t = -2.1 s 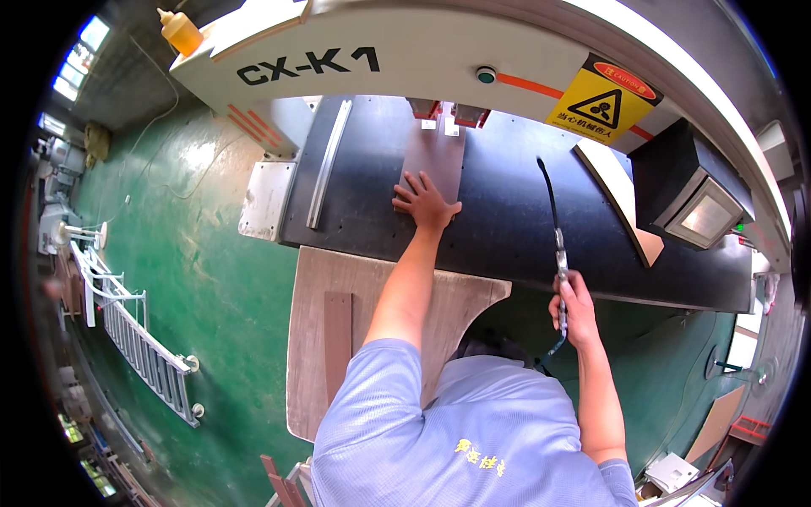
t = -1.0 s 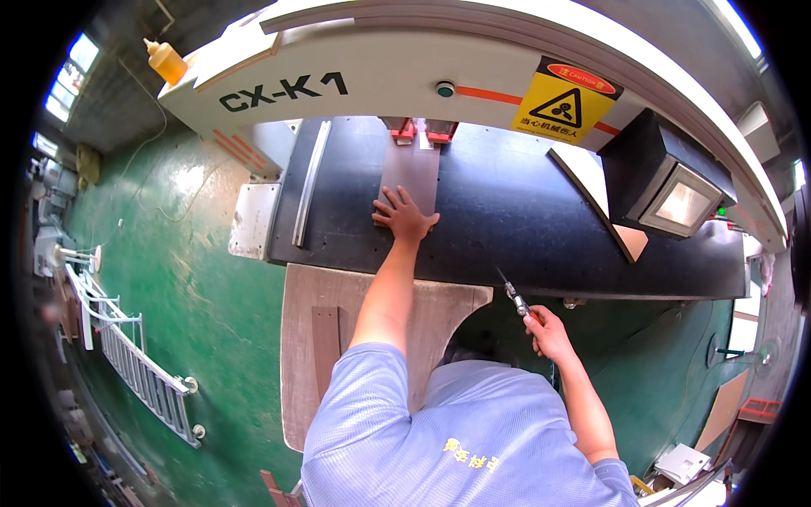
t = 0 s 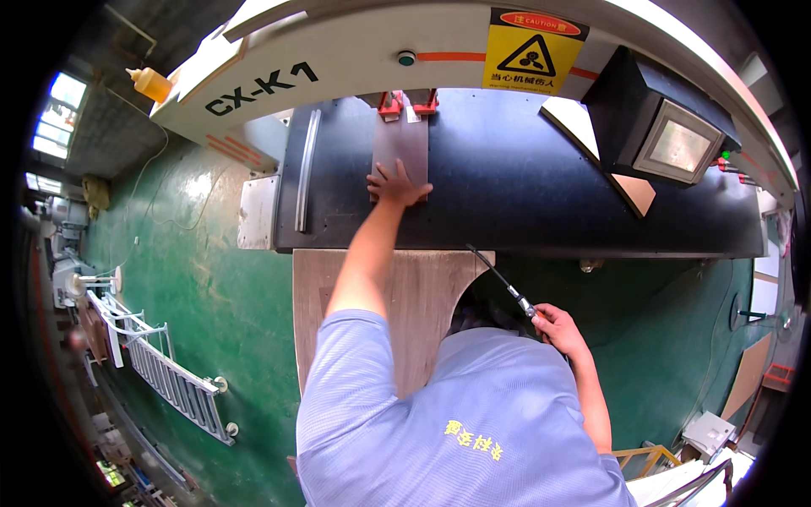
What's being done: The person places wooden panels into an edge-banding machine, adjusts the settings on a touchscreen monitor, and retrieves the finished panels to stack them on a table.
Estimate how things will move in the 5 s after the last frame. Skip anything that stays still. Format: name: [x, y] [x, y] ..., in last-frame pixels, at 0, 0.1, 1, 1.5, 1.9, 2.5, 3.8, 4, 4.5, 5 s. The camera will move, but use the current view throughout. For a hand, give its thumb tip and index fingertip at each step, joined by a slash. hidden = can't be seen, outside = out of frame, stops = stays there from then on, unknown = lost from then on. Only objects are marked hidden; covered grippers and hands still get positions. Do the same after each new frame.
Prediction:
air blow gun: [522, 303] [523, 304] [544, 317] [533, 298] [532, 292] [536, 287] [533, 294] stops
right hand: [533, 319]/[530, 314] [533, 320]/[531, 314] [561, 333]/[554, 326] [543, 314]/[537, 314] [542, 310]/[537, 309] [545, 309]/[539, 309] [543, 317]/[539, 315] stops

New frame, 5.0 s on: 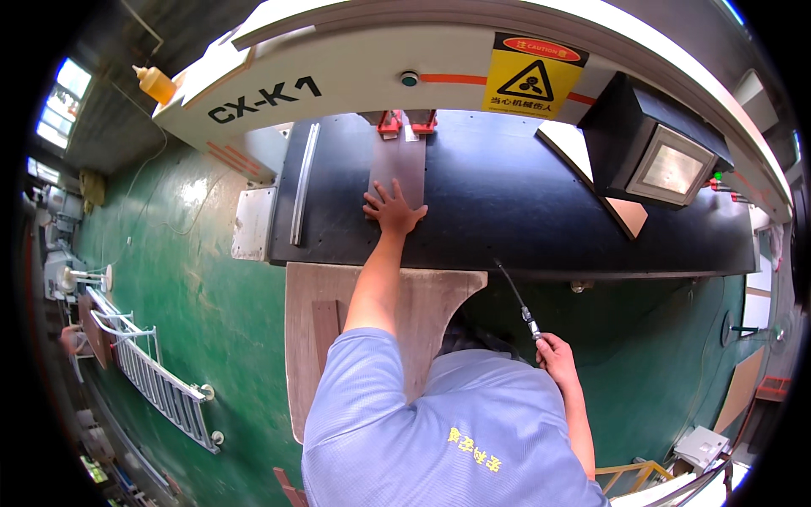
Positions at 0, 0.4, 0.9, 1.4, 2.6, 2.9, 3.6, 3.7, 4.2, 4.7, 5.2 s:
air blow gun: [528, 318] [542, 319] [515, 333] [517, 302] [518, 310] [518, 311] [523, 309] [524, 308] [524, 312] [517, 322] [526, 331]
short brown panel with label: [383, 166] [433, 182] [526, 180] stops
short brown panel with label: [411, 169] [461, 184] [559, 192] stops
medium brown strip with label: [324, 338] [324, 338] [324, 338] [361, 285] [377, 200] [380, 200] [373, 205] [373, 205] [373, 205] [380, 205] [380, 209]
left hand: [423, 209]/[392, 180] [474, 229]/[442, 200] [382, 334]/[345, 313] [384, 304]/[363, 279] [392, 236]/[376, 217] [397, 235]/[379, 217] [419, 172]/[392, 142] [432, 146]/[404, 111] [429, 133]/[401, 97] [393, 290]/[368, 258] [368, 294]/[367, 257]
right hand: [538, 341]/[535, 337] [546, 342]/[542, 337] [533, 344]/[529, 337] [530, 319]/[524, 317] [531, 329]/[526, 338] [531, 330]/[526, 339] [536, 328]/[529, 336] [536, 327]/[529, 336] [540, 330]/[530, 342] [530, 333]/[523, 336] [540, 343]/[535, 340]

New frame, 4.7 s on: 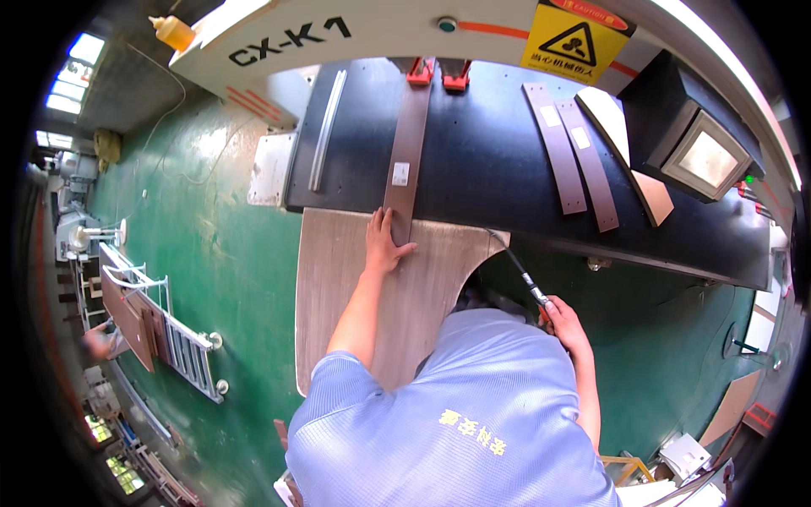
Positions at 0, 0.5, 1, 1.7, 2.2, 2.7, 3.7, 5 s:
air blow gun: [535, 290] [542, 300] [539, 287] [538, 281] [539, 280] [544, 278] [545, 289] [573, 322]
medium brown strip with label: [405, 155] [405, 159] [406, 152] [407, 152] [406, 152] [406, 152] [406, 153] [452, 178]
left hand: [411, 244]/[388, 208] [385, 246]/[387, 208] [416, 201]/[395, 179] [416, 201]/[395, 180] unknown
right hand: [547, 303]/[539, 306] [555, 314]/[550, 311] [547, 305]/[541, 308] [545, 303]/[540, 302] [546, 302]/[540, 300] [549, 301]/[544, 300] [550, 312]/[544, 311] [568, 341]/[560, 338]

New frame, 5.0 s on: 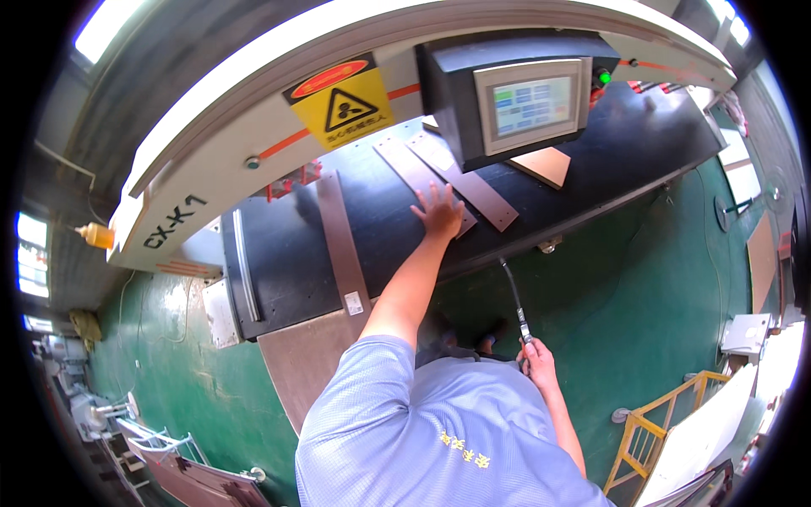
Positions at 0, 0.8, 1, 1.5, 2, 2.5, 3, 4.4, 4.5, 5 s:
air blow gun: [523, 323] [565, 320] [560, 319] [511, 305] [485, 296] [498, 312] [492, 348] outside outside outside
short brown panel with label: [421, 181] [482, 190] [455, 192] [349, 239] [335, 260] [366, 427] [482, 493] outside outside outside
short brown panel with label: [469, 184] [501, 213] [486, 228] [360, 247] [350, 262] [367, 413] [477, 482] outside outside outside
medium brown strip with label: [343, 260] [343, 260] [343, 260] [338, 254] [339, 234] [347, 403] [489, 474] outside outside outside
left hand: [461, 206]/[446, 187] [490, 181]/[459, 171] [474, 196]/[450, 178] [378, 279]/[348, 256] [364, 297]/[332, 272] [411, 418]/[370, 426] [488, 464]/[475, 480] outside outside outside
right hand: [527, 343]/[521, 343] [566, 338]/[560, 336] [564, 337]/[556, 335] [522, 321]/[517, 318] [500, 307]/[498, 306] [516, 307]/[525, 310] [510, 342]/[513, 340] outside outside outside

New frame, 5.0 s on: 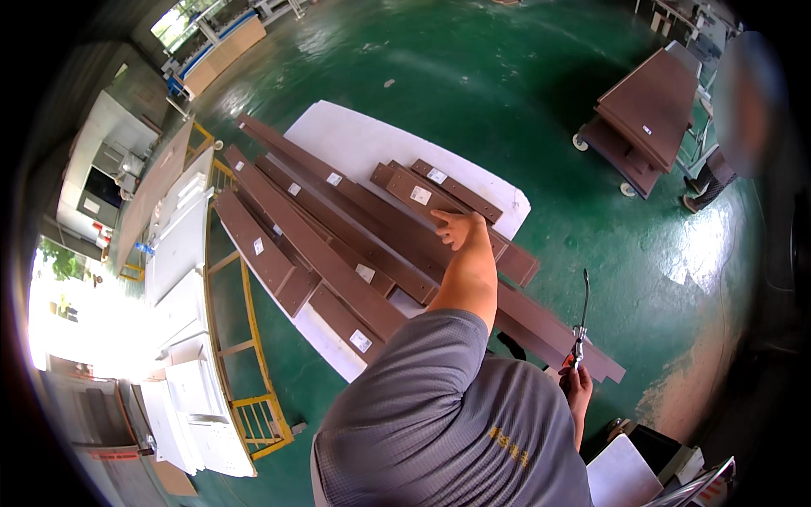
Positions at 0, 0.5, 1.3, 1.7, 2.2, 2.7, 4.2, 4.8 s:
air blow gun: [578, 345] [598, 337] [572, 334] [587, 339] [577, 341] [585, 308] [599, 388] [661, 440]
long brown strip: [399, 226] [399, 226] [387, 216] [394, 216] [393, 206] [447, 250] stops
long brown strip with drilled holes: [393, 237] [393, 237] [393, 237] [393, 237] [393, 237] [414, 246] [460, 306] [468, 307]
left hand: [471, 217]/[431, 214] [463, 214]/[437, 221] [435, 246]/[416, 250] [437, 239]/[438, 240] [440, 235]/[439, 244] [469, 282]/[443, 266] [470, 324]/[460, 292] [420, 279]/[422, 278]
right hand: [573, 368]/[568, 367] [584, 363]/[586, 360] [575, 351]/[584, 339] [586, 369]/[586, 357] [580, 373]/[579, 360] [585, 324]/[592, 327] [587, 401]/[587, 396] [646, 439]/[648, 434]

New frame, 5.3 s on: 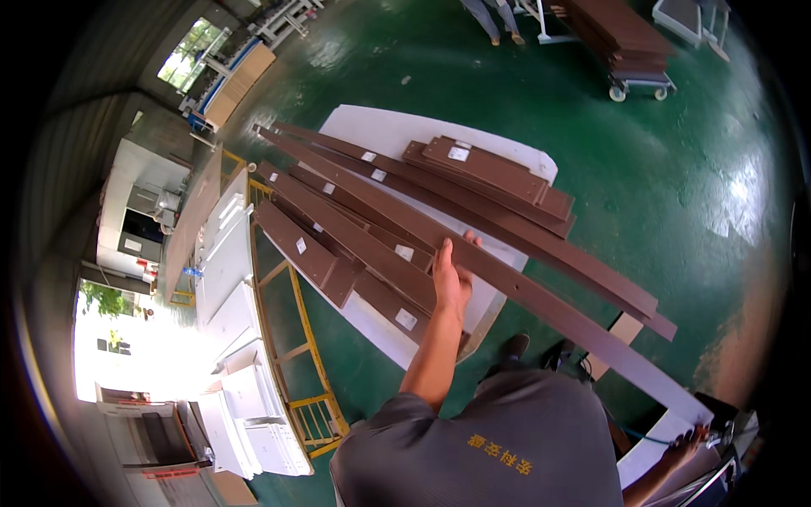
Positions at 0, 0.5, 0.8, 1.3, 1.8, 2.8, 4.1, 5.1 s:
air blow gun: [718, 437] outside outside outside outside outside hidden hidden
long brown strip with drilled holes: [466, 256] [438, 207] [543, 303] outside outside outside hidden hidden
left hand: [446, 242]/[458, 234] [429, 200]/[426, 177] [555, 345]/[573, 304] [624, 301]/[643, 281] [696, 365]/[705, 338] outside unknown
right hand: [699, 432]/[703, 426] outside outside outside outside outside unknown

